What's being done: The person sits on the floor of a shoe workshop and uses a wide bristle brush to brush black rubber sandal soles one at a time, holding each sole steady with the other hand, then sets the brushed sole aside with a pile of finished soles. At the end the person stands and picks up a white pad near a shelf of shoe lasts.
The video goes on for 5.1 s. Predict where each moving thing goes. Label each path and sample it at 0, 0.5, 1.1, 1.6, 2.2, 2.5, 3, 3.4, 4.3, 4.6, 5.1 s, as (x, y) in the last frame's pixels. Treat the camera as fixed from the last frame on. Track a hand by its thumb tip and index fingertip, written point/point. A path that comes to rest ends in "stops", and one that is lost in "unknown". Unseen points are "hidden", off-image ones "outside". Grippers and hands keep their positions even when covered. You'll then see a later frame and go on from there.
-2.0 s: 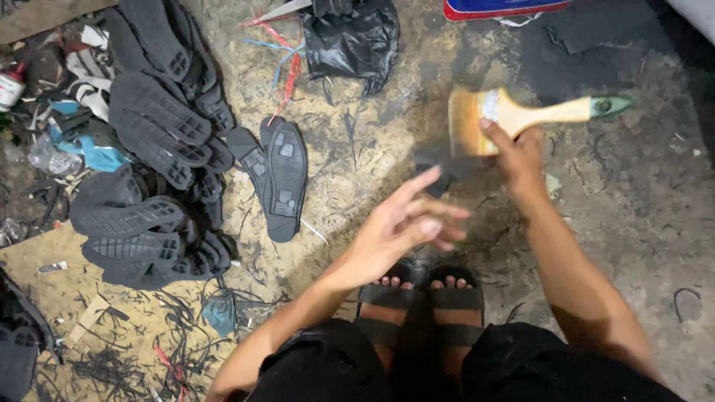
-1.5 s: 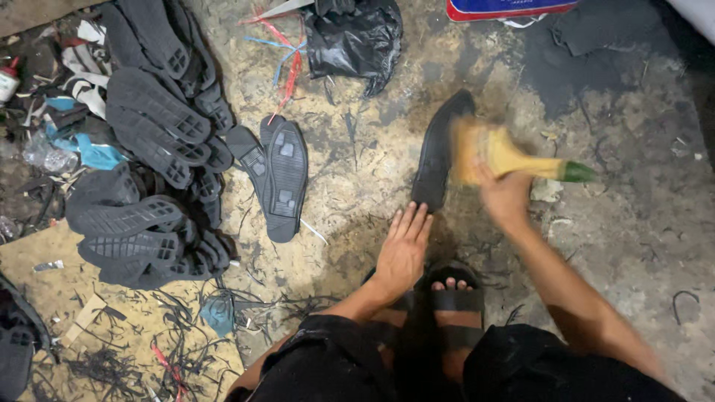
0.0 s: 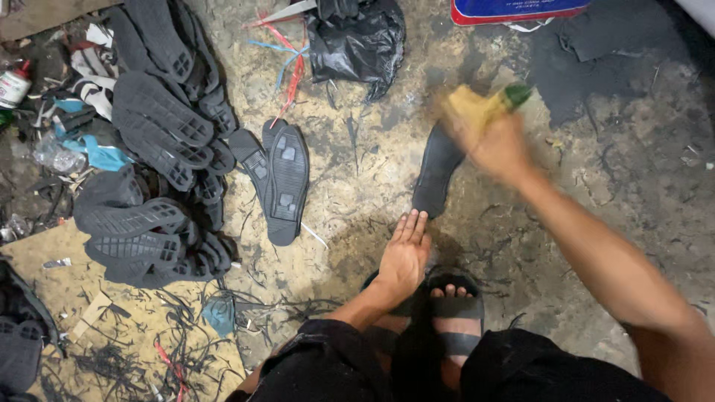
wide wooden brush with green tip: (478, 109) (498, 100) (439, 186) (519, 115) (518, 160) (506, 173) (529, 178) (450, 195) (499, 106) (443, 184) (557, 188)
black rubber sole: (440, 162) (441, 160) (421, 177) (418, 181) (109, 197) stops
black rubber sole: (286, 181) (286, 181) (286, 181) (286, 181) (286, 181) (282, 166) (450, 160) (448, 167) (442, 175) (449, 169) (455, 187)
left hand: (426, 252)/(423, 238) (434, 239)/(430, 223) (396, 226)/(387, 209) (381, 216)/(381, 196) (267, 197)/(249, 185) (301, 214)/(271, 190) (412, 186)/(416, 174) (414, 265)/(414, 233) (416, 258)/(416, 234) (417, 256)/(417, 232) (470, 173)/(458, 144)
right hand: (454, 130)/(451, 112) (484, 106)/(492, 93) (424, 197)/(429, 165) (487, 131)/(488, 129) (483, 165)/(495, 161) (487, 182)/(502, 165) (502, 174)/(518, 164) (442, 202)/(441, 183) (469, 124)/(483, 122) (444, 187)/(446, 167) (528, 178)/(534, 171)

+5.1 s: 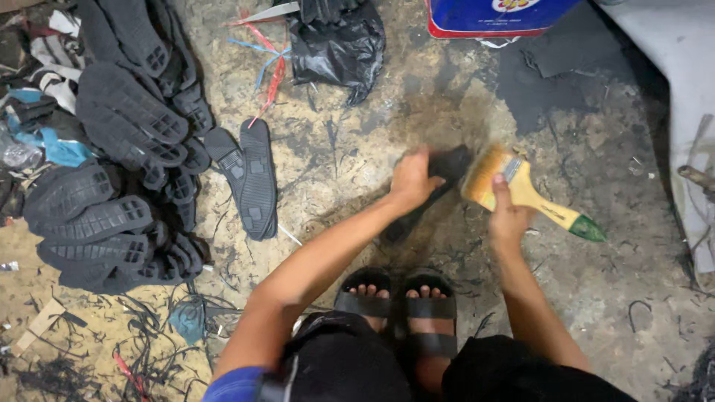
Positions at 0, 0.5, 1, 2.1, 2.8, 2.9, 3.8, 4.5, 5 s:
wide wooden brush with green tip: (523, 192) (496, 190) (413, 183) (579, 174) (567, 176) (577, 176) (435, 198) (498, 165) (463, 127)
black rubber sole: (430, 190) (422, 175) (424, 167) (261, 62) (357, 125) (223, 32) (399, 191) (421, 168) (418, 172)
left hand: (444, 177)/(434, 148) (385, 235)/(384, 200) (388, 248)/(397, 222) (236, 110)/(222, 83) (334, 160)/(329, 134) (224, 137)/(214, 105) (371, 223)/(376, 214) (402, 246)/(409, 210) (390, 262)/(397, 226)
right hand: (497, 182)/(503, 176) (468, 185)/(476, 177) (403, 188)/(404, 179) (555, 157)/(577, 151) (543, 156)/(561, 142) (552, 158)/(570, 143) (422, 190)/(432, 176) (475, 157)/(481, 154) (439, 151)/(444, 143)

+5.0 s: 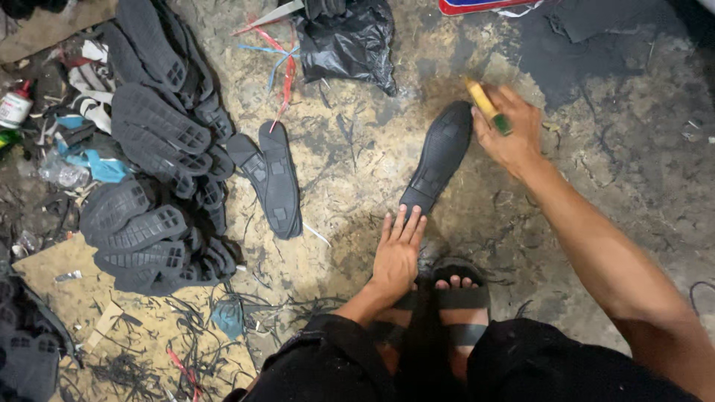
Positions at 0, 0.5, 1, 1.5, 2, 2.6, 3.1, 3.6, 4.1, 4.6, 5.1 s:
wide wooden brush with green tip: (485, 105) (478, 101) (494, 102) (542, 151) (541, 143) (549, 153) (511, 175) (431, 185) (425, 161) (543, 137) (560, 138)
black rubber sole: (440, 157) (437, 163) (439, 162) (429, 137) (63, 188) (115, 232) stops
black rubber sole: (280, 179) (280, 179) (280, 179) (280, 179) (280, 179) (309, 134) (434, 159) (435, 159) (432, 159) (443, 155) (452, 143)
left hand: (417, 253)/(422, 215) (414, 249)/(420, 214) (414, 248)/(414, 215) (401, 177)/(397, 163) (179, 194)/(174, 177) (322, 147)/(270, 110) (419, 237)/(414, 208) (417, 250)/(417, 219) (418, 250)/(418, 218) (452, 149)/(432, 114) (422, 187)/(412, 159)
right hand: (460, 134)/(465, 124) (469, 98)/(477, 86) (480, 117)/(483, 110) (515, 149)/(528, 132) (516, 142)/(534, 125) (521, 150)/(538, 132) (478, 179)/(484, 174) (431, 170)/(434, 155) (422, 164)/(428, 151) (510, 134)/(523, 117) (527, 133)/(542, 118)

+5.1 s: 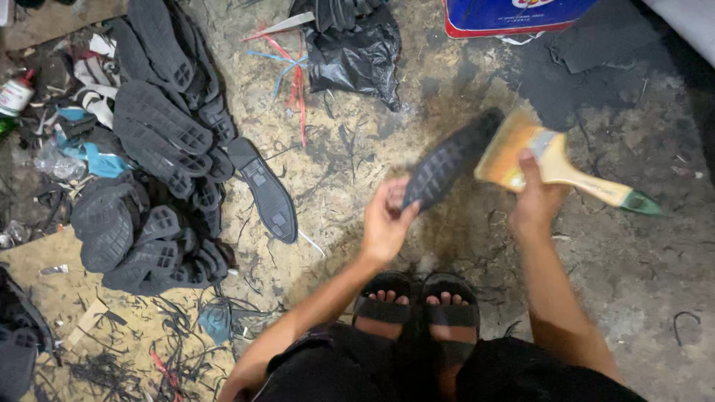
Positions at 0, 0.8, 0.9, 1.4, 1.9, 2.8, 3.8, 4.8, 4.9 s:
wide wooden brush with green tip: (553, 165) (455, 129) (530, 82) (545, 193) (578, 174) (585, 179) (526, 177) (467, 158) (482, 131)
black rubber sole: (449, 163) (423, 175) (432, 164) (405, 143) (432, 157) (418, 203) (464, 196) (446, 190) (448, 193)
left hand: (417, 204)/(410, 177) (415, 249)/(420, 221) (416, 240)/(420, 215) (373, 156)/(377, 159) (403, 211)/(423, 180) (403, 238)/(431, 211) (429, 252)/(429, 211) (431, 279)/(440, 244) (430, 283)/(440, 245)
right hand: (521, 158)/(536, 145) (437, 156)/(439, 139) (490, 103)/(503, 95) (516, 182)/(528, 176) (547, 163)/(567, 151) (554, 164)/(578, 152) (503, 177)/(508, 170) (465, 154)/(477, 142) (465, 150)/(481, 145)

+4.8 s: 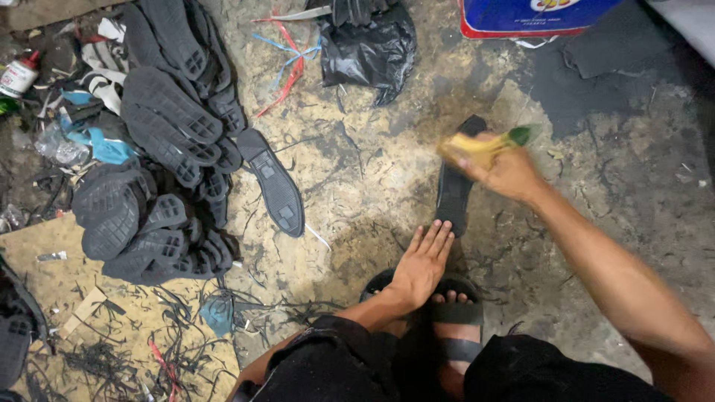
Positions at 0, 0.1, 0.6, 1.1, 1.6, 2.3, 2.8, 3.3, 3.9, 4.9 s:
wide wooden brush with green tip: (480, 146) (495, 120) (473, 198) (565, 204) (537, 173) (552, 200) (550, 205) (573, 224) (436, 215) (477, 107)
black rubber sole: (457, 179) (458, 181) (460, 175) (462, 169) (296, 147) (122, 238) stops
black rubber sole: (274, 182) (274, 182) (274, 182) (274, 182) (274, 182) (274, 174) (299, 178) (348, 132) (424, 169) (426, 186)
left hand: (438, 267)/(449, 231) (438, 271)/(449, 233) (443, 267)/(447, 235) (459, 240)/(460, 206) (233, 191)/(257, 187) (276, 141)/(241, 132) (308, 146)/(275, 128) (363, 146)/(347, 110) (406, 258)/(411, 232) (409, 243)/(410, 236)
right hand: (479, 141)/(491, 131) (478, 139)/(493, 135) (477, 202)/(481, 183) (531, 202)/(537, 197) (510, 175)/(517, 159) (527, 207)/(535, 198) (527, 210)/(532, 202) (542, 213)/(547, 197) (439, 207)/(439, 187) (454, 137)/(461, 131)

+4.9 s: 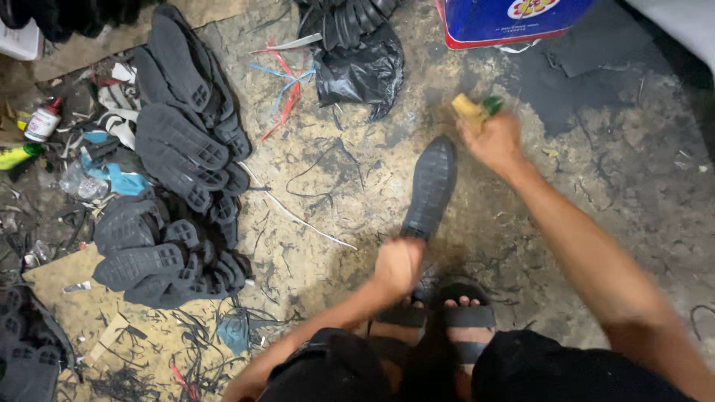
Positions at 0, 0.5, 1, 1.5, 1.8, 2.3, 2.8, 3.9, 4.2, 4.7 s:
wide wooden brush with green tip: (474, 111) (589, 153) (444, 187) (523, 115) (535, 175) (546, 168) (600, 159) (584, 150) (456, 205) (463, 157)
black rubber sole: (430, 192) (466, 188) (434, 179) (436, 178) (441, 187) (445, 188) (49, 163) (486, 182) (457, 161) (466, 135)
left hand: (418, 250)/(419, 243) (464, 169)/(450, 152) (420, 257)/(421, 234) (421, 239)/(420, 221) (421, 217)/(408, 194) (427, 209)/(420, 195) (200, 178)/(134, 174) (444, 220)/(438, 176) (430, 255)/(430, 226) (428, 211)/(427, 181)
right hand: (454, 141)/(461, 135) (549, 148)/(565, 134) (448, 191)/(456, 179) (491, 133)/(496, 130) (508, 172)/(514, 170) (516, 166)/(521, 160) (564, 153)/(571, 148) (548, 144)/(558, 139) (452, 202)/(458, 182) (462, 157)/(467, 143)

